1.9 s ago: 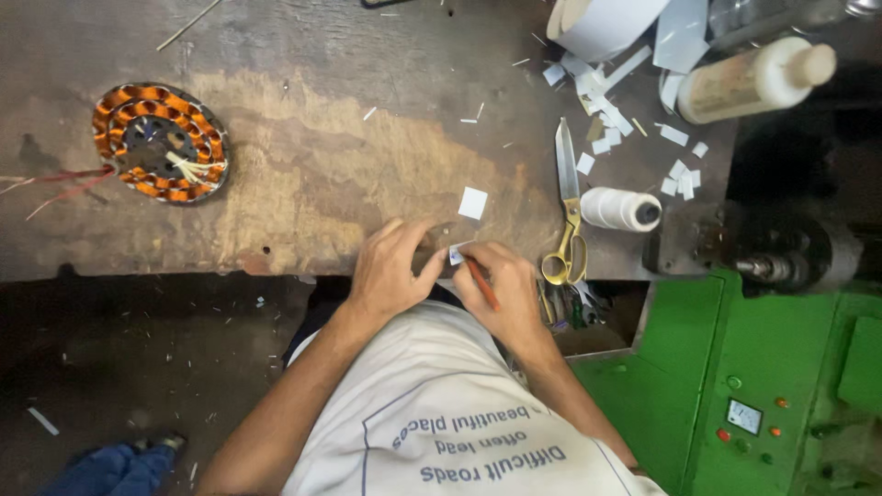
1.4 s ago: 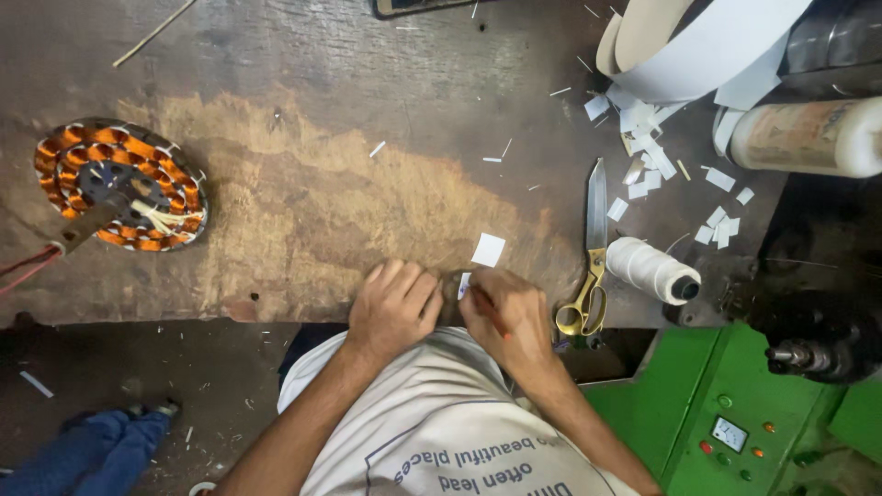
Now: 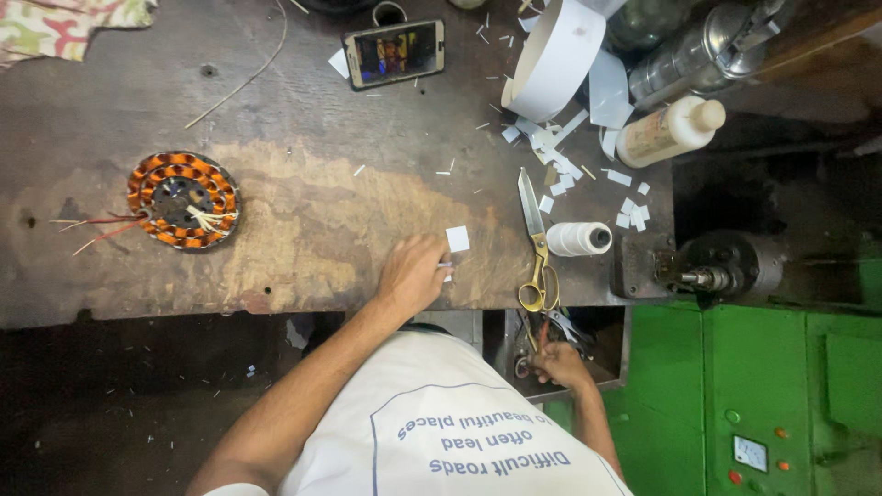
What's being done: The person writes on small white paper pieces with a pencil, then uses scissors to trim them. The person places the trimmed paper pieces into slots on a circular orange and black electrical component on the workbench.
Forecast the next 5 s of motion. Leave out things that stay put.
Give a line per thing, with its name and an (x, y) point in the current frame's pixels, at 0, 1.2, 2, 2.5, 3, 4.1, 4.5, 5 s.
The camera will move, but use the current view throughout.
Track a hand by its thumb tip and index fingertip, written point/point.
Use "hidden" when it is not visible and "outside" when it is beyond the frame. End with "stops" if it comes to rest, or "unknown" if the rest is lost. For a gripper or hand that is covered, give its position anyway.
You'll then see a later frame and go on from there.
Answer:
small white and beige paper piece: (446, 271) (341, 290) (409, 239) (409, 227) (443, 201) (478, 185) (480, 194) (470, 209)
round orange and black stator: (183, 201) (275, 138) (480, 181) (474, 175) stops
gold-handled scissors: (539, 245) (539, 245) (539, 245) (597, 201) (586, 209) (520, 216) (519, 223) (515, 221)
left hand: (452, 269)/(445, 260) (340, 290)/(339, 267) (409, 254)/(410, 245) (408, 234)/(410, 222) (451, 210)/(443, 176) (474, 213)/(472, 172) (475, 216)/(476, 175) (470, 221)/(471, 179)
right hand: (530, 358)/(534, 363) (262, 157)/(260, 139) (460, 195)/(467, 180) (570, 238)/(584, 212) (582, 254)/(590, 235) (488, 267)/(531, 233) (492, 261)/(529, 244) (494, 253)/(526, 248)

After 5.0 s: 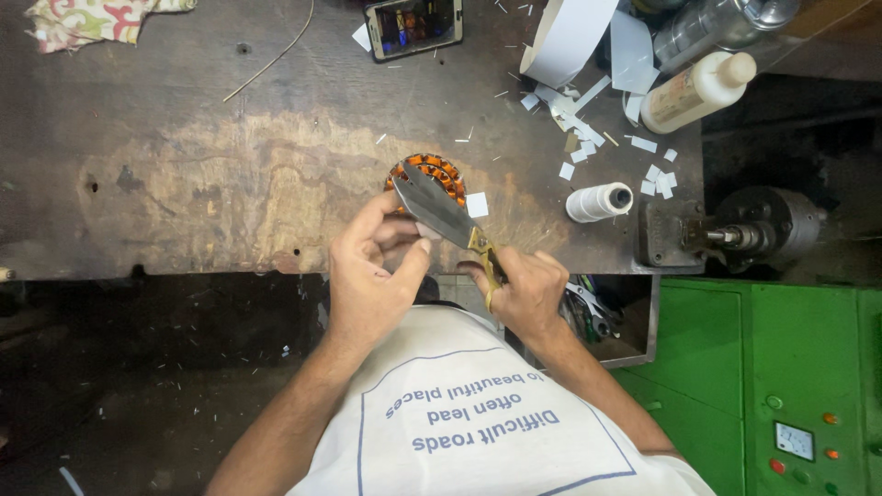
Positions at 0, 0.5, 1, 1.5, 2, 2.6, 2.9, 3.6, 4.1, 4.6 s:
small white and beige paper piece: (426, 229) (398, 210) (410, 214) (410, 218) (413, 224) (403, 234) (394, 232) (374, 228) (383, 225) (398, 218)
gold-handled scissors: (475, 240) (485, 253) (465, 249) (463, 246) (465, 249) (458, 258) (461, 251) (469, 264) (459, 262) (454, 257)
left hand: (421, 246)/(419, 200) (395, 217)/(394, 177) (413, 242)/(414, 193) (416, 242)/(405, 195) (415, 246)/(406, 199) (409, 254)/(406, 211) (414, 244)/(406, 217) (374, 225)/(357, 191) (391, 231)/(384, 198) (404, 246)/(393, 201)
right hand: (460, 271)/(494, 265) (464, 301)/(495, 278) (448, 295)/(490, 263) (446, 293)/(491, 263) (450, 286)/(492, 267) (463, 276)/(487, 274) (463, 276)/(486, 272) (457, 310)/(477, 285) (442, 310)/(477, 277) (437, 302)/(476, 274)

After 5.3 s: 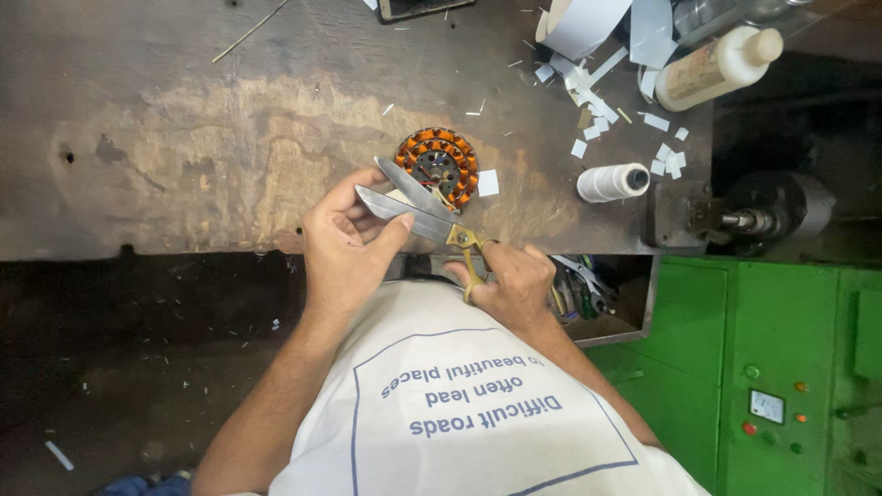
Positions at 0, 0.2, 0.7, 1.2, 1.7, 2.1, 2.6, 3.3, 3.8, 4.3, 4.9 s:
small white and beige paper piece: (398, 198) (395, 197) (421, 201) (349, 215) (356, 203) (374, 189) (400, 159) (401, 172) (391, 177) (404, 164) (410, 174)
gold-handled scissors: (459, 236) (458, 236) (490, 223) (551, 191) (561, 189) stops
left hand: (406, 218)/(391, 172) (406, 216)/(389, 166) (422, 210)/(419, 177) (351, 218)/(343, 199) (351, 202)/(352, 186) (370, 193)/(368, 174) (397, 169)/(395, 149) (402, 183)/(399, 169) (375, 184)/(385, 169) (396, 185)/(396, 159) (405, 193)/(402, 164)
right hand: (445, 272)/(480, 262) (450, 266)/(477, 259) (471, 257)/(493, 250) (532, 235)/(554, 228) (427, 207)/(427, 162) (434, 190)/(429, 183) (419, 181)/(413, 174) stops

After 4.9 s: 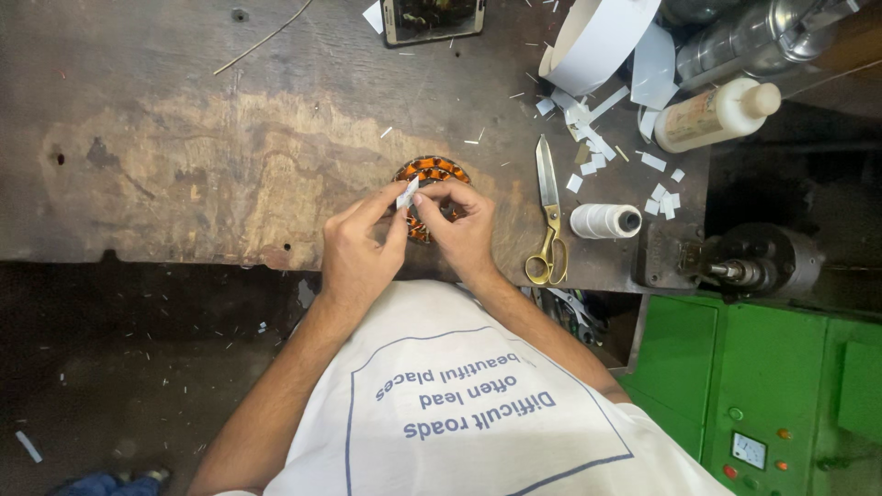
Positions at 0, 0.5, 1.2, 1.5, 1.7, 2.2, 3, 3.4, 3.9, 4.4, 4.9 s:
small white and beige paper piece: (408, 193) (411, 199) (410, 208) (411, 209) (414, 209) (412, 210) (417, 214) (410, 218) (405, 219) (413, 218) (424, 213)
left hand: (402, 210)/(401, 182) (401, 210)/(406, 190) (403, 204)/(409, 195) (404, 202)/(409, 191) (406, 203)/(412, 193) (405, 202)/(411, 194) (407, 212)/(406, 198) (393, 214)/(393, 199) (381, 217)/(382, 204) (319, 198)/(318, 184) (406, 227)/(416, 201)
right hand: (418, 199)/(416, 194) (419, 203)/(418, 201) (416, 217)/(414, 208) (419, 215)/(415, 204) (419, 217)/(417, 209) (414, 221)/(416, 210) (423, 221)/(425, 214) (421, 220)/(424, 214) (418, 221)/(420, 216) (427, 222)/(430, 216) (435, 219)/(438, 208)

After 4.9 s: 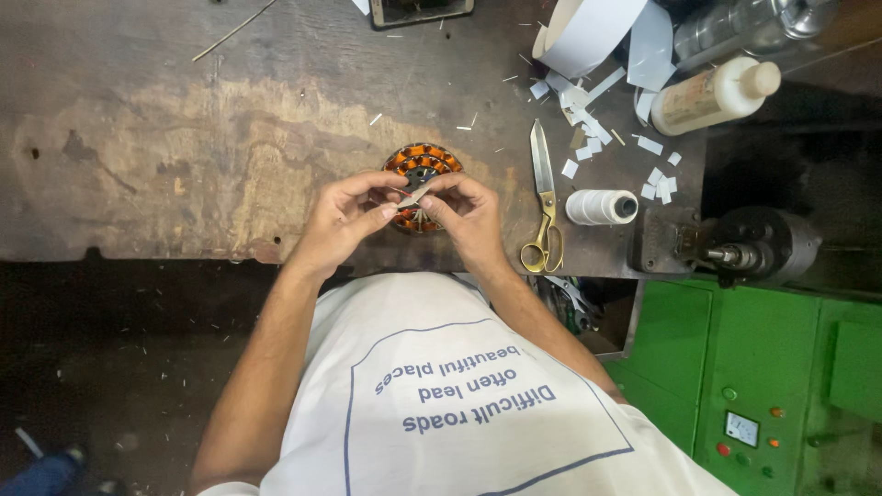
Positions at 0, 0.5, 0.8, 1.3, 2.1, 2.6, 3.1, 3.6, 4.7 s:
small white and beige paper piece: (412, 197) (423, 199) (427, 206) (437, 213) (461, 216) (440, 215) (419, 213) (432, 217) hidden
left hand: (394, 212)/(403, 184) (406, 202)/(420, 190) (421, 206)/(427, 203) (435, 203)/(433, 207) (457, 209)/(462, 202) (470, 214)/(473, 206) (438, 215)/(443, 201) (433, 211)/(442, 201) (450, 210)/(460, 193)
right hand: (424, 202)/(426, 190) (440, 199)/(436, 193) (440, 203)/(436, 195) (465, 212)/(461, 194) (477, 218)/(479, 213) (475, 222)/(484, 214) (482, 210)/(482, 204) (466, 186)/(468, 184) (466, 210)/(467, 199)

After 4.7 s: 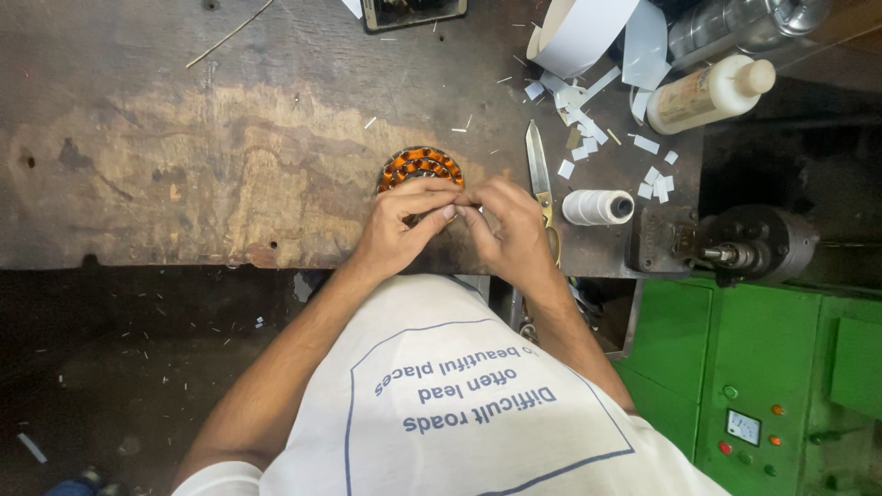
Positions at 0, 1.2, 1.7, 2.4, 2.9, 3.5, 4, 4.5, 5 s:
left hand: (447, 211)/(457, 194) (447, 230)/(452, 223) (447, 234)/(447, 229) (440, 233)/(440, 228) (438, 234)/(441, 228) stops
right hand: (463, 212)/(464, 200) (472, 229)/(461, 221) (461, 230)/(462, 223) (457, 221)/(454, 234) (458, 228)/(456, 219) (452, 230)/(454, 230) (463, 227)/(462, 212) (450, 236)/(450, 228) (459, 233)/(457, 224)

